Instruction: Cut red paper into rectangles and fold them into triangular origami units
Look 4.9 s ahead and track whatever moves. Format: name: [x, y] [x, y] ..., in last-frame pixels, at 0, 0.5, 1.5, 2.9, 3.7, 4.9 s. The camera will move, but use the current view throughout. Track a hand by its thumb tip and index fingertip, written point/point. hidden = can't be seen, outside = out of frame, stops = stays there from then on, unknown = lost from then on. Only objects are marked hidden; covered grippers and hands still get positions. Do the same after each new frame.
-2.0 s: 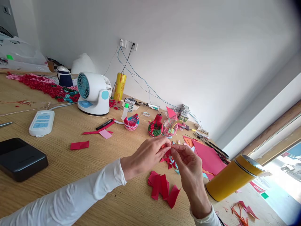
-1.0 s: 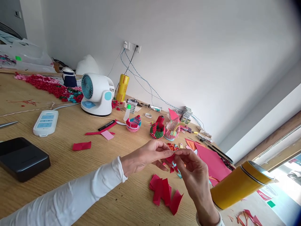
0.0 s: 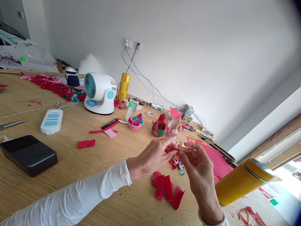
small folded red paper piece: [172, 149] [178, 150] [175, 149] stops
left hand: [178, 152]/[177, 150] [177, 152]/[178, 156] [180, 153]/[179, 156] [180, 147]/[178, 153] [180, 143]/[177, 154] [180, 148]/[176, 150]
right hand: [180, 150]/[184, 146] [181, 150]/[185, 145] [181, 152]/[175, 150] [178, 153]/[177, 145] [179, 153]/[179, 147] [180, 151]/[177, 152]

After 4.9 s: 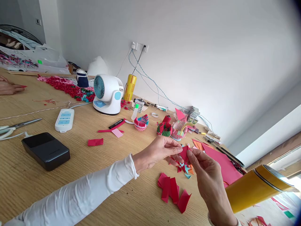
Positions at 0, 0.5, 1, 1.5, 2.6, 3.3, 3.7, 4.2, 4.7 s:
left hand: [188, 150]/[184, 152] [187, 150]/[184, 150] [189, 155]/[185, 149] [188, 154]/[185, 150] [185, 155]/[184, 153] [185, 154]/[184, 152] [186, 155]/[186, 154] [184, 156]/[179, 151] [184, 154]/[181, 153]

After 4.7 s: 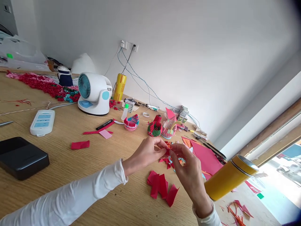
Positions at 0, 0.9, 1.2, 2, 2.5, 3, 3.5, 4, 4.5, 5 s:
small folded red paper piece: [168, 152] [170, 151] [169, 150] [171, 150] [171, 151] [172, 153] [172, 154] [172, 151] [174, 150] [176, 151]
left hand: [170, 151]/[168, 150] [173, 150]/[169, 149] [173, 149]/[169, 149] [172, 147]/[169, 148] [175, 148]/[173, 153] [177, 153]/[175, 155] [179, 152]/[177, 157] [176, 150]/[173, 151] stops
right hand: [172, 152]/[170, 149] [172, 151]/[170, 150] [173, 148]/[171, 148] [173, 150]/[169, 149] [174, 150]/[171, 147] [174, 149]/[171, 151] [175, 149]/[172, 151] [175, 152]/[170, 149] [176, 151]/[175, 149] [179, 152]/[178, 155]

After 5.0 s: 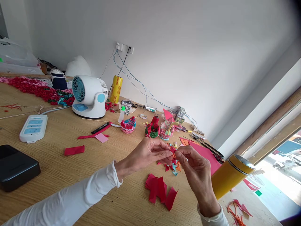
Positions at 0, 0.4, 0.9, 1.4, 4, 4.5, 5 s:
red paper rectangle: [171, 198] [171, 198] [171, 198] [171, 198] [171, 198] [171, 198] [166, 192]
left hand: [175, 153]/[172, 154] [176, 158]/[173, 158] [173, 155]/[170, 154] [173, 159]/[172, 158] unknown
right hand: [176, 154]/[175, 157] [174, 155]/[172, 158] [175, 155]/[173, 158] [175, 160]/[175, 164] [184, 188]/[180, 187] [177, 185]/[179, 180] unknown

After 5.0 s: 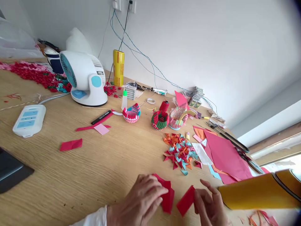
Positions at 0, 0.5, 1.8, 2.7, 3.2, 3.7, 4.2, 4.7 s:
red paper rectangle: [172, 206] [164, 203] [150, 197] [150, 195] [149, 186] [151, 186] [159, 178] [168, 176]
left hand: [162, 202]/[171, 196] [164, 199]/[166, 207] [152, 188]/[150, 193] [153, 185]/[155, 187] [151, 183]/[149, 168] [152, 184]/[151, 175] [164, 183]/[164, 175] [174, 176]/[168, 163]

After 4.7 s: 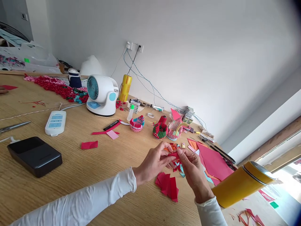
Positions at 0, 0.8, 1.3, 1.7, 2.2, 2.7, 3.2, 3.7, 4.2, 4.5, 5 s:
red paper rectangle: [174, 155] [176, 156] [179, 156] [183, 161] [184, 159] [184, 159] [183, 159] [182, 157] [181, 157] [182, 157] [185, 158]
left hand: [177, 158]/[172, 153] [178, 156]/[172, 153] [181, 156]/[176, 156] [179, 159]/[178, 159] [181, 160]/[178, 161] [185, 161]/[178, 157] [186, 158]/[181, 154] [186, 160]/[182, 158] stops
right hand: [178, 151]/[174, 155] [181, 153]/[178, 157] [183, 159]/[182, 155] [184, 167]/[183, 161] [185, 165]/[184, 161] [188, 165]/[187, 164] [187, 162]/[186, 163] stops

